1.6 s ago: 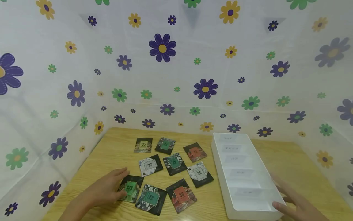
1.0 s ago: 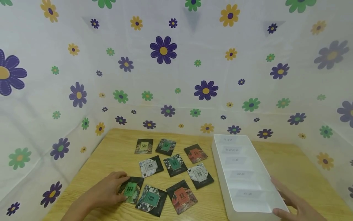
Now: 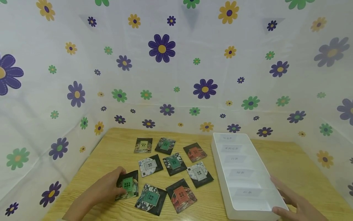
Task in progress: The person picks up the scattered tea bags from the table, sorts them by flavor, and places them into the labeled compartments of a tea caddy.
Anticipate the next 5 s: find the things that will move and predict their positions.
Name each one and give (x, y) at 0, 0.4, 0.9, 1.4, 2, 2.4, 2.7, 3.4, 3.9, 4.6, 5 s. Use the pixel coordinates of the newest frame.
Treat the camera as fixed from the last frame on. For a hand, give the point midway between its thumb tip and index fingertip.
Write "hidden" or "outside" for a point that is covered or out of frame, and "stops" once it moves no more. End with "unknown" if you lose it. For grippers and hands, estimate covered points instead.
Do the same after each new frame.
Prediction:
light green tea bag packet: (127, 185) (128, 187) (129, 174) (135, 166) (138, 165) (138, 167) (138, 168) (146, 151) (166, 140) (184, 136) (189, 137)
left hand: (130, 182) (130, 178) (128, 166) (132, 160) (135, 158) (137, 159) (134, 160) (140, 148) (160, 134) (180, 129) (185, 126)

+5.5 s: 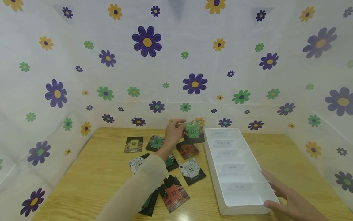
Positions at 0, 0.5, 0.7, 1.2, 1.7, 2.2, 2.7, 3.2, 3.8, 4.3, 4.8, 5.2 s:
light green tea bag packet: (194, 131) (208, 123) (214, 124) (218, 128) (220, 133) stops
left hand: (186, 121) (200, 114) (205, 115) (211, 118) (214, 125) (215, 130) (214, 129) (203, 124) (179, 130) (159, 141) (149, 166) (142, 179)

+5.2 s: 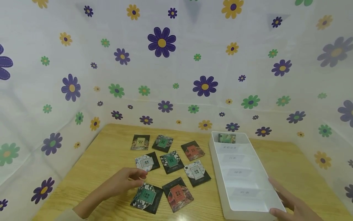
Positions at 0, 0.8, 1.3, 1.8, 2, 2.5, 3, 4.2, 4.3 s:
teal and black tea bag packet: (147, 198) (148, 196) (147, 192) (146, 189) (146, 188) (145, 189) (148, 190) (157, 169) (162, 167)
left hand: (148, 177) (148, 190) (147, 185) (143, 183) (142, 184) (142, 183) (145, 181) (154, 159) (158, 156)

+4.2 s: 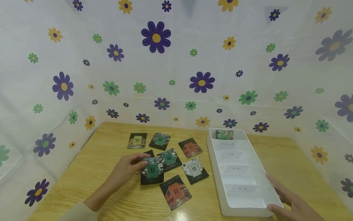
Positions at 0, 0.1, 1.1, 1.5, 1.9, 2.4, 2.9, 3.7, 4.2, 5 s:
teal and black tea bag packet: (152, 171) (157, 168) (192, 143) (205, 136) (215, 133) (222, 135) (226, 141) (229, 146) stops
left hand: (151, 157) (155, 155) (188, 130) (200, 125) (209, 122) (217, 124) (224, 132) (225, 139) (224, 138) (196, 134)

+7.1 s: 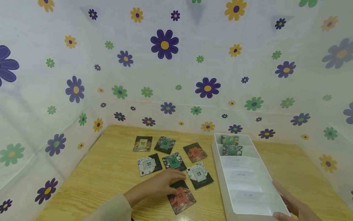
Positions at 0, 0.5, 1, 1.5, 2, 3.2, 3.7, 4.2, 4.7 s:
red and black tea bag packet: (180, 197) (179, 196) (176, 194) (175, 196) (175, 196) (189, 190) (209, 180) (242, 184) (254, 199)
left hand: (184, 183) (183, 186) (176, 189) (175, 187) (183, 187) (190, 172) (203, 163) (233, 168) (248, 183)

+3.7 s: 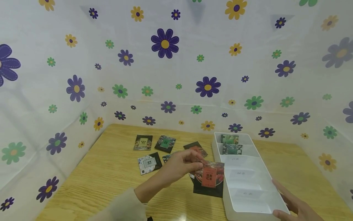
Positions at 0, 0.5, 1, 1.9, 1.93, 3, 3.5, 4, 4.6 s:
red and black tea bag packet: (209, 179) (242, 183) (254, 197) (255, 204) (255, 204) (249, 201) stops
left hand: (204, 162) (233, 166) (248, 182) (251, 195) (251, 195) (241, 189) (227, 173) (193, 156) (155, 148)

